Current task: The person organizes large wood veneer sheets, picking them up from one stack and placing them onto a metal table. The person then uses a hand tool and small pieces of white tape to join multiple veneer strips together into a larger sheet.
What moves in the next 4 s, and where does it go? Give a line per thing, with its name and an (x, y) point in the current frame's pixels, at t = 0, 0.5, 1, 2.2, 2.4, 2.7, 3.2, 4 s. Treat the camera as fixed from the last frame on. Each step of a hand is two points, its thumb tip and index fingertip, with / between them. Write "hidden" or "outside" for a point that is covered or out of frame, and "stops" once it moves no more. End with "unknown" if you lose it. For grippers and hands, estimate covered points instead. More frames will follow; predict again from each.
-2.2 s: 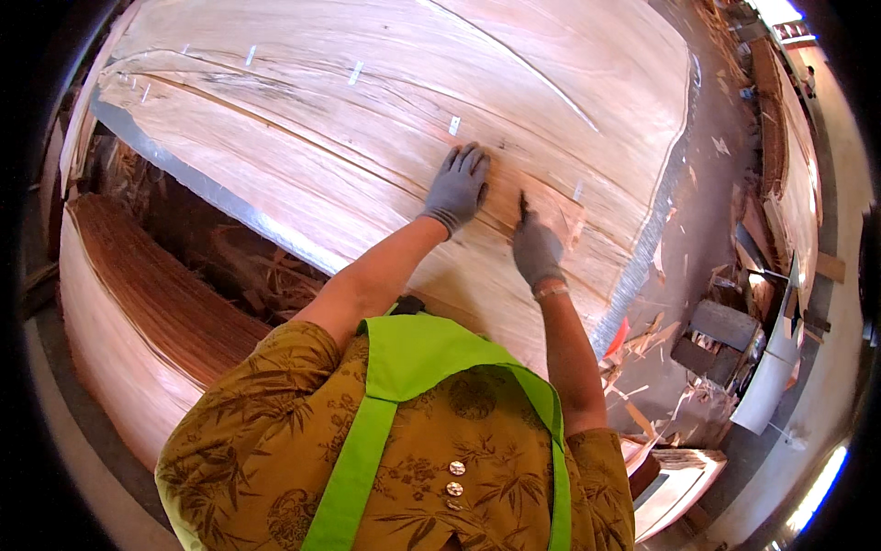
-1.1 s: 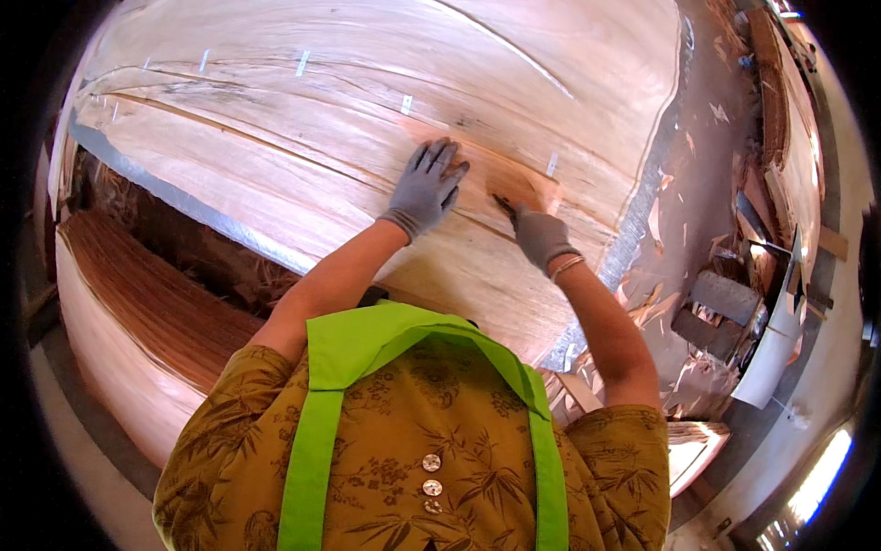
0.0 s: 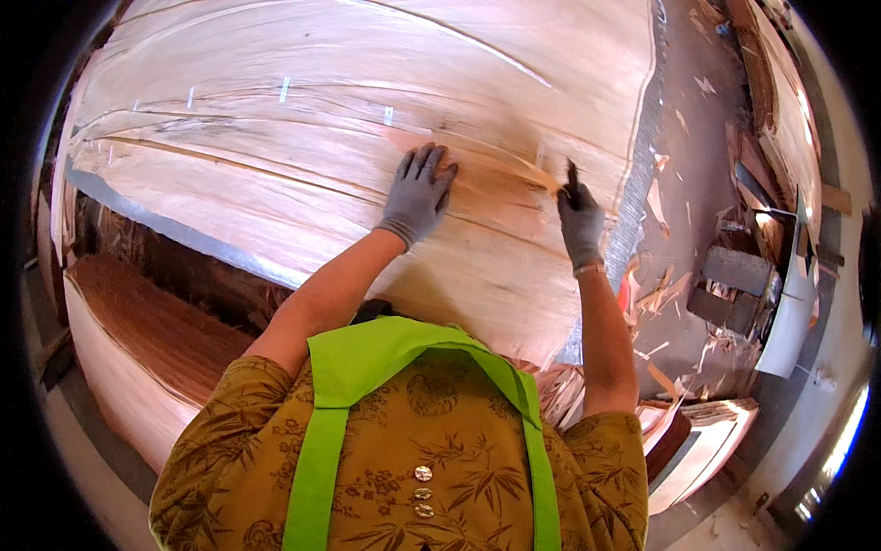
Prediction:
black utility knife: (573, 179) (564, 237) (523, 229) (504, 381) (523, 383) (534, 384) (539, 377) (578, 389)
small orange veneer strip: (479, 163) (488, 199) (480, 199) (495, 175) stops
left hand: (447, 190)/(456, 166) (446, 190)/(455, 166) (456, 182)/(452, 168) stops
right hand: (566, 196)/(574, 187) (563, 261)/(573, 237) (537, 236)/(538, 231) (501, 395)/(500, 386) (516, 397)/(512, 393) (525, 399)/(521, 393) (527, 382)/(520, 395) (556, 383)/(552, 383)

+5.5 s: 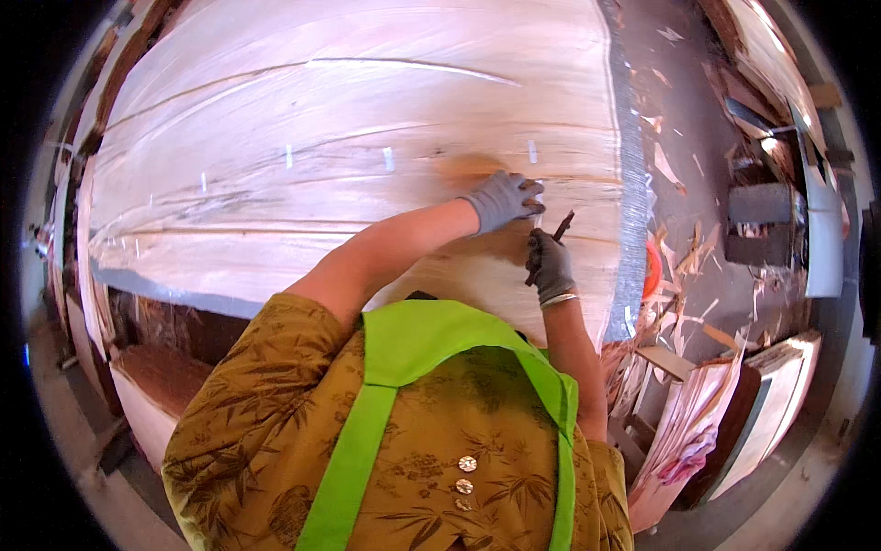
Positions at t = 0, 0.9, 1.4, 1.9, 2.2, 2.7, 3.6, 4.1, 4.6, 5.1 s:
black utility knife: (560, 230) (485, 172) (463, 205) (527, 197) (524, 207) (528, 158) (539, 214) (538, 212) (453, 263) (241, 265)
small white tape piece: (538, 218) (538, 196) (538, 196) (538, 196) (538, 196) hidden hidden hidden hidden hidden
small white tape piece: hidden (462, 178) (454, 176) (447, 167) (447, 167) (447, 167) (447, 167) (447, 167) (447, 167) hidden
left hand: (522, 205)/(542, 204) (441, 183)/(457, 165) (435, 188)/(458, 186) (482, 211)/(505, 196) (484, 217)/(503, 205) (469, 184)/(482, 173) (487, 184)/(490, 166) (399, 288)/(374, 261) (299, 344)/(283, 328) (220, 372)/(211, 369)
right hand: (535, 229)/(530, 238) (463, 179)/(460, 186) (441, 212)/(438, 220) (506, 207)/(505, 216) (497, 215)/(492, 222) (508, 170)/(510, 172) (525, 221)/(531, 231) (519, 224)/(521, 229) (423, 274)/(448, 244) (247, 278)/(251, 280)

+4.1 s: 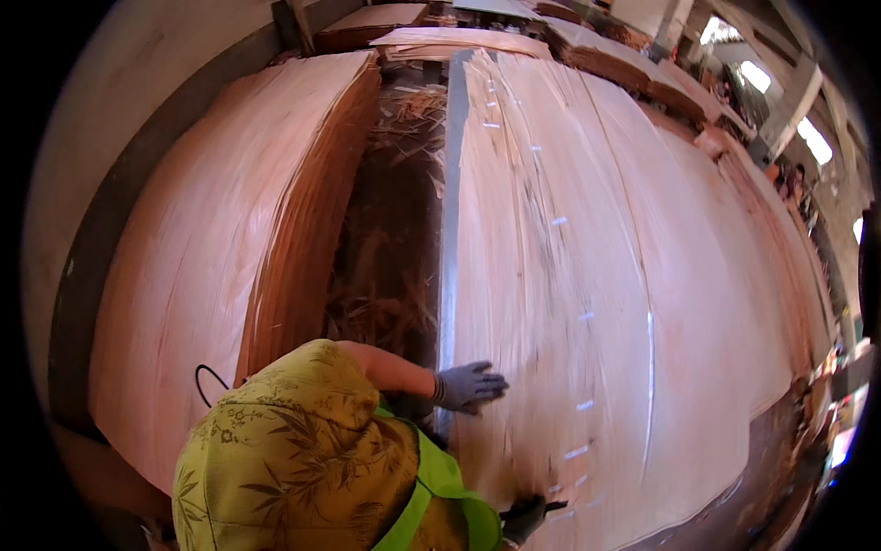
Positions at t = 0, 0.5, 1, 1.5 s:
black utility knife: (551, 507) (509, 456) (481, 252) (448, 148)
left hand: (480, 414)/(504, 392) (412, 313)/(426, 296) (367, 205)/(368, 193) (347, 137)/(345, 132)
right hand: (539, 496)/(532, 498) (498, 435)/(518, 447) (468, 257)/(466, 261) (440, 150)/(441, 154)

